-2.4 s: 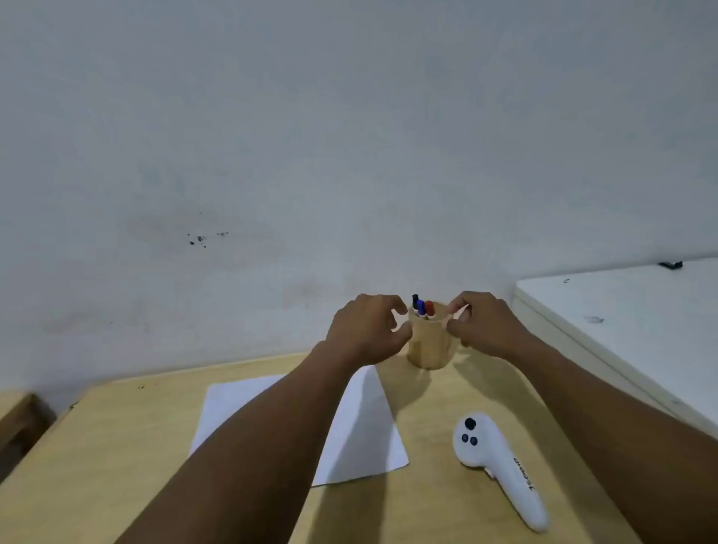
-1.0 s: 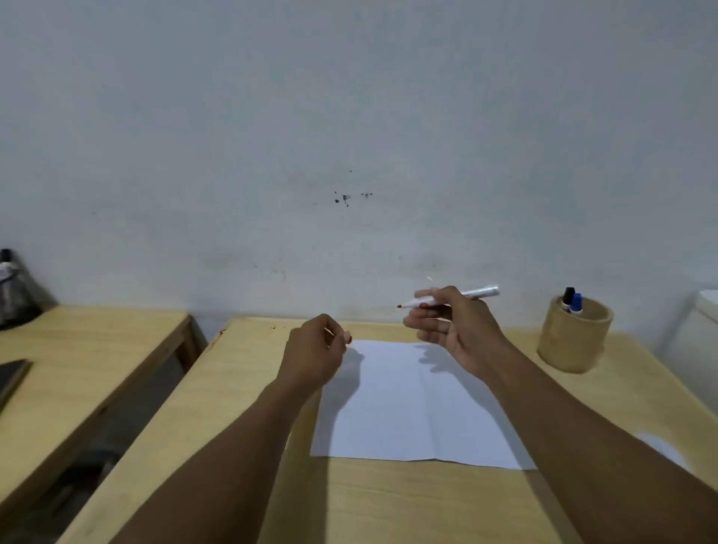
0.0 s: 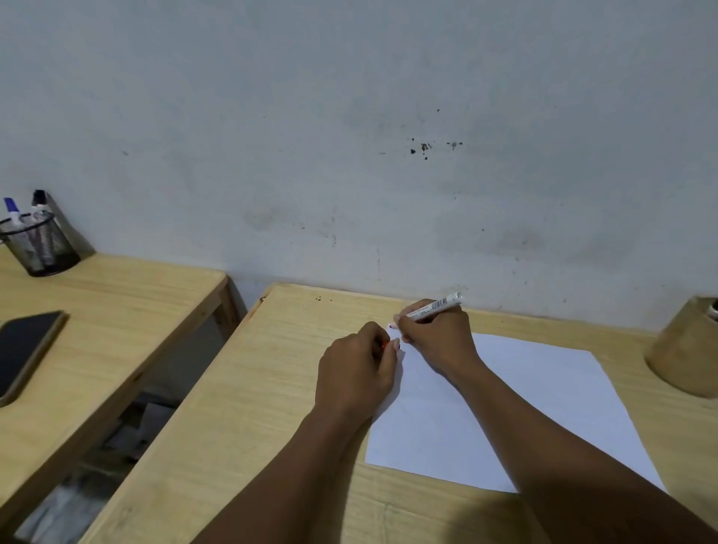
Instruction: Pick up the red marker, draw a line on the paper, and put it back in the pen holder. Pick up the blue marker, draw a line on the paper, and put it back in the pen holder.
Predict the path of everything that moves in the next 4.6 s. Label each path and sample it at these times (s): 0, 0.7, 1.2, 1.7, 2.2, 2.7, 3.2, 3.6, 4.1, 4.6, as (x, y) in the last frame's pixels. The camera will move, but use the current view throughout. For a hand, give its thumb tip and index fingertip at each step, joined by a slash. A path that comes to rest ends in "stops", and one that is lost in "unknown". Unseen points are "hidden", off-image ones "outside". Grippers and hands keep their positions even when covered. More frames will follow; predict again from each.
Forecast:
red marker: (430, 310) (538, 272) (652, 278) outside outside outside stops
blue marker: outside outside outside outside outside outside (636, 274) (497, 262) (437, 296) (426, 306)
red marker cap: hidden (438, 280) (582, 270) (659, 285) outside outside stops
blue marker cap: outside outside outside outside outside outside (596, 253) (383, 278) (370, 344) (368, 360)
left hand: (395, 338)/(386, 344) (435, 271)/(443, 284) (597, 260)/(598, 281) outside outside (717, 293)/outside (594, 230)/(576, 250) (381, 277)/(381, 289) (368, 354)/(374, 352) (396, 357)/(379, 340)
right hand: (398, 321)/(399, 323) (517, 267)/(504, 269) (633, 262)/(622, 276) outside outside outside (627, 248)/(599, 274) (478, 246)/(469, 263) (409, 311)/(408, 314) (397, 313)/(400, 320)

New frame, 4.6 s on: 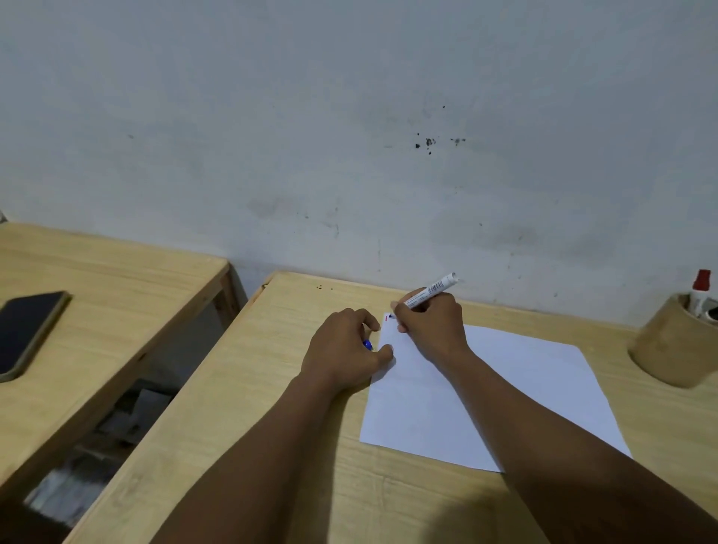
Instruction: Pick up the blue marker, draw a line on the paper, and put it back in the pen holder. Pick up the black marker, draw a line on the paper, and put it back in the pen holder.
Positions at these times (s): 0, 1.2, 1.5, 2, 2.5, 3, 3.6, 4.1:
blue marker: (424, 296) (649, 276) (692, 278) (675, 268) (704, 283) (679, 302) (706, 314) (706, 314)
black marker: (711, 315) (711, 315) (711, 315) (711, 315) (711, 315) (711, 315) outside hidden
blue marker cap: (368, 345) (551, 257) (611, 264) (644, 249) hidden hidden outside outside
black marker cap: (714, 313) (714, 313) (714, 313) (714, 313) (714, 313) (714, 313) outside hidden
left hand: (395, 344)/(378, 328) (567, 258)/(562, 252) (637, 260)/(636, 263) (689, 239)/(681, 244) outside outside outside outside
right hand: (396, 302)/(399, 309) (643, 266)/(633, 275) (696, 267)/(685, 276) outside outside outside outside outside

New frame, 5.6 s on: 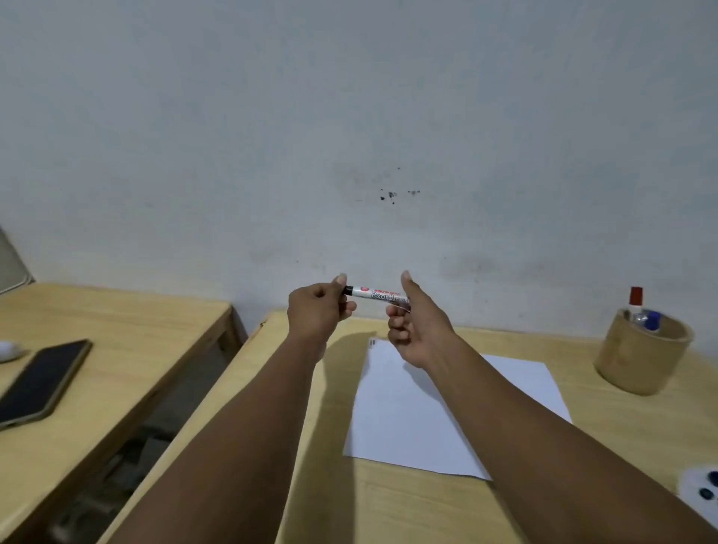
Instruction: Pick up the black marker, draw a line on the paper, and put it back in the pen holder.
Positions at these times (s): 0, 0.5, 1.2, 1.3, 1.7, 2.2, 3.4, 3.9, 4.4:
black marker: (378, 295) (394, 297) (407, 324) (405, 326) (403, 329) (452, 301) (658, 273) (682, 275) (691, 318)
black marker cap: (347, 290) (356, 308) (361, 353) (361, 354) (360, 351) (354, 342) (601, 261) (656, 248) hidden
left hand: (342, 278)/(349, 297) (354, 298)/(365, 318) (368, 340)/(361, 355) (365, 340)/(359, 355) (362, 335)/(360, 353) (357, 325)/(356, 345) (576, 250)/(578, 268) (631, 232)/(623, 245) (674, 290)/(660, 293)
right hand: (400, 273)/(389, 299) (380, 291)/(381, 298) (389, 333)/(387, 333) (387, 334)/(386, 335) (386, 339)/(386, 342) (425, 301)/(426, 303) (615, 261)/(610, 273) (713, 273)/(703, 299) (706, 301)/(700, 311)

